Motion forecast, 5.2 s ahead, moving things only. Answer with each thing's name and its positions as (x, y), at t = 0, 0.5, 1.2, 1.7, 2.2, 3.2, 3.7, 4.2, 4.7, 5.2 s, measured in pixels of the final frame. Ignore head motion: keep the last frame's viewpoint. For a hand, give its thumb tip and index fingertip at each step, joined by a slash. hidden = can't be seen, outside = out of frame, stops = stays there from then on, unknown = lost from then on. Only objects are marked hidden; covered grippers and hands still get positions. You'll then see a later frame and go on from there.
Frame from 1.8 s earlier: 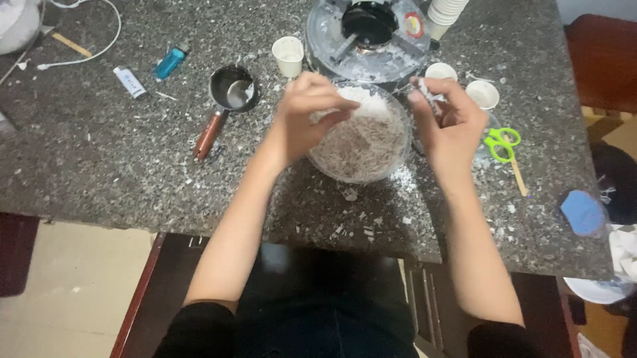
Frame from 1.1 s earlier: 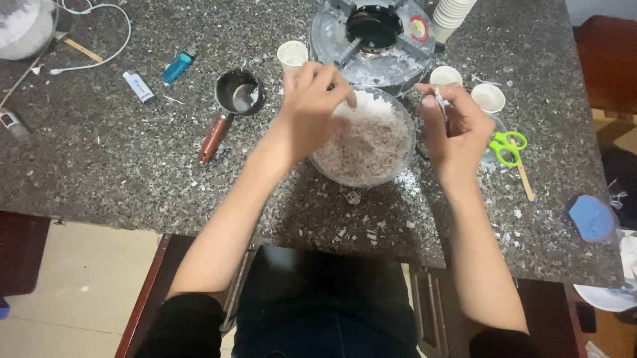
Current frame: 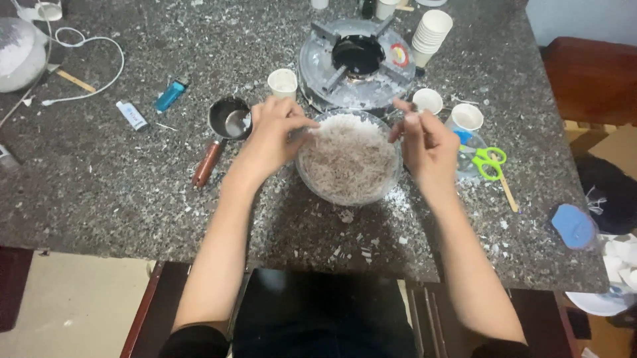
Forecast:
small metal craft knife: (413, 110) (405, 119) (385, 131) (372, 139) (374, 139) (420, 121) (417, 117) (419, 111) (368, 139) (373, 136)
left hand: (308, 142)/(313, 132) (311, 132)/(310, 129) (359, 139)/(354, 135) (356, 130)/(360, 126) (348, 129)/(355, 132) (360, 119)/(349, 131) (363, 167)/(360, 156) (364, 162)/(358, 153) (351, 130)/(350, 130) (356, 127)/(361, 113)
right hand: (408, 113)/(390, 137) (406, 119)/(385, 153) (378, 132)/(371, 131) (369, 142)/(364, 120) (365, 145)/(360, 132) (410, 116)/(407, 100) (414, 117)/(411, 101) (418, 119)/(414, 98) (364, 147)/(355, 126) (363, 144)/(359, 138)

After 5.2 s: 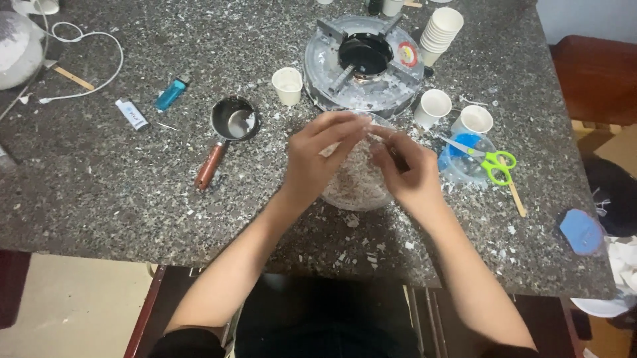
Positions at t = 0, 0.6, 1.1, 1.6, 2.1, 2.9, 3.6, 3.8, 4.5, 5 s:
small white wax piece: (365, 130) (367, 140) (368, 142) (367, 143) (367, 141) (365, 143) stops
left hand: (363, 132)/(369, 117) (362, 135)/(365, 126) (363, 142)/(360, 135) (362, 142)/(363, 133) (363, 141)/(357, 127) (363, 143)/(360, 124) (365, 147)/(362, 124) (362, 148)/(360, 123) (361, 148)/(352, 113) (359, 146)/(345, 106)
right hand: (371, 149)/(366, 143) (376, 144)/(366, 138) (372, 149)/(368, 134) (375, 155)/(370, 147) (374, 155)/(372, 157) stops

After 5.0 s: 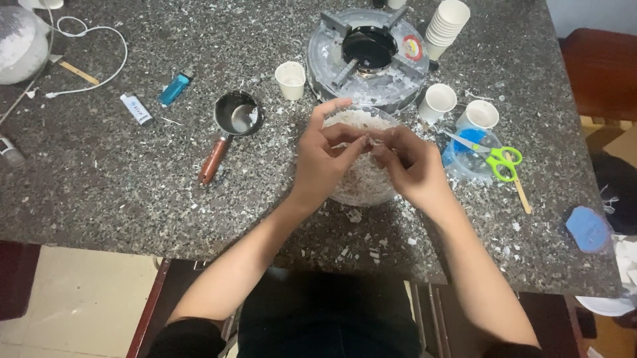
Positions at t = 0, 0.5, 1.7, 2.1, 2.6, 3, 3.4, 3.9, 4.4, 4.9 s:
small metal craft knife: (379, 144) (381, 144) (382, 145) (381, 145) (379, 145) (379, 146) (382, 144) (405, 133) (403, 130) (411, 116)
left hand: (362, 141)/(348, 100) (365, 142)/(345, 99) (369, 143)/(344, 90) (366, 143)/(343, 92) (365, 144)/(341, 91) (366, 143)/(342, 92) (367, 144)/(343, 91) (360, 132)/(355, 124) (357, 131)/(362, 125) (373, 194)/(382, 163)
right hand: (376, 145)/(375, 151) (376, 148)/(371, 145) (383, 148)/(374, 146) (382, 149)/(376, 145) (378, 152)/(375, 145) (377, 151)/(375, 146) (381, 151)/(379, 151) (398, 133)/(389, 118) (391, 133)/(388, 115) (415, 116)/(397, 144)

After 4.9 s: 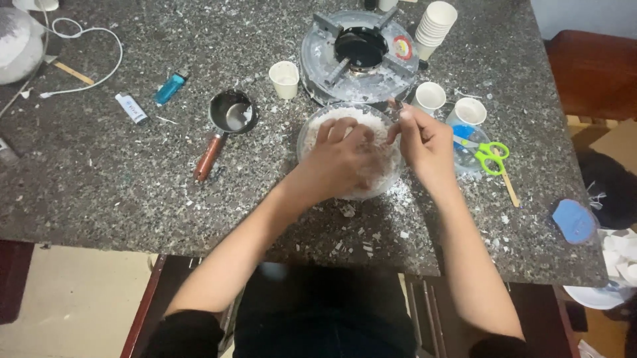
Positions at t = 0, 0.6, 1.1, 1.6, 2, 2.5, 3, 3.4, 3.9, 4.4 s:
small metal craft knife: (403, 110) (420, 106) (421, 108) (422, 112) (445, 97) (427, 142) (407, 141) (412, 115) (399, 122) (404, 123)
left hand: (367, 189)/(376, 158) (369, 167)/(370, 148) (361, 130)/(354, 132) (340, 167)/(357, 148) (358, 134)/(361, 136) (333, 110)/(313, 72) (338, 121)/(331, 92) (327, 117)/(330, 94) (323, 116)/(332, 98) (323, 116)/(335, 106)
right hand: (406, 110)/(390, 138) (422, 108)/(405, 130) (420, 111)/(412, 141) (420, 112)/(404, 139) (445, 103)/(424, 120) (440, 133)/(440, 145) (417, 122)/(403, 136) (416, 100)/(401, 116) (398, 105)/(389, 124) (408, 108)/(399, 127)

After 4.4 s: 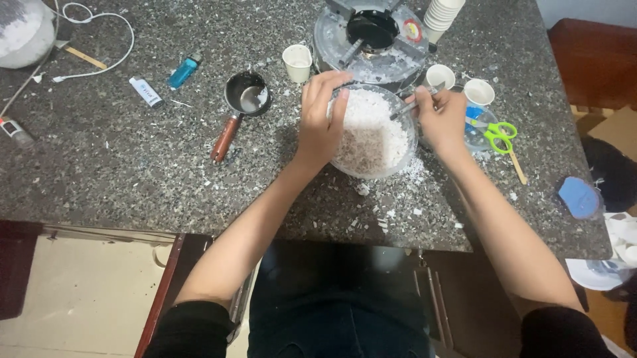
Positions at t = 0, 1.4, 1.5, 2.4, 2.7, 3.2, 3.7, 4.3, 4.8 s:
small metal craft knife: (415, 102) (416, 90) (443, 85) (459, 80) (457, 127) (449, 126) (400, 88) (388, 109) (388, 111)
small white wax chunk: hidden hidden hidden hidden hidden (378, 110) (362, 87) (369, 98) (371, 104)
left hand: (343, 91)/(353, 82) (319, 80)/(344, 70) (327, 84)/(345, 70) (319, 81)/(324, 67) (339, 91)/(343, 81) (378, 125)/(377, 125) (371, 95)/(363, 75) (367, 97)/(369, 86) (370, 108)/(370, 97)
right hand: (419, 87)/(411, 106) (421, 71)/(418, 99) (440, 77)/(439, 102) (486, 64)/(461, 70) (469, 134)/(459, 130) (467, 123)/(452, 129) (420, 70)/(380, 81) (376, 107)/(371, 94) (380, 110)/(373, 98)

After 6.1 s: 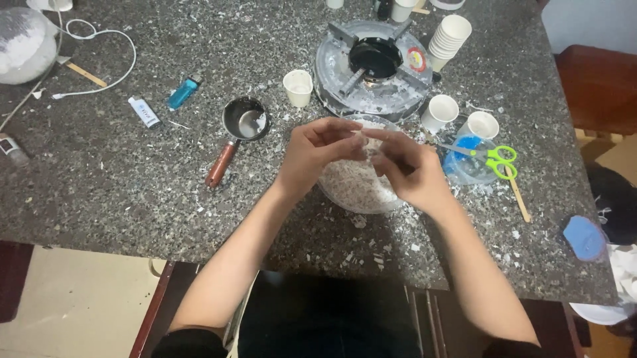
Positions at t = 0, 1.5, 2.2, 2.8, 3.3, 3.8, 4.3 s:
left hand: (364, 142)/(364, 128) (363, 146)/(366, 133) (356, 139)/(358, 128) (357, 142)/(361, 135) (359, 144)/(361, 137) (358, 148)/(361, 141) (356, 142)/(359, 134)

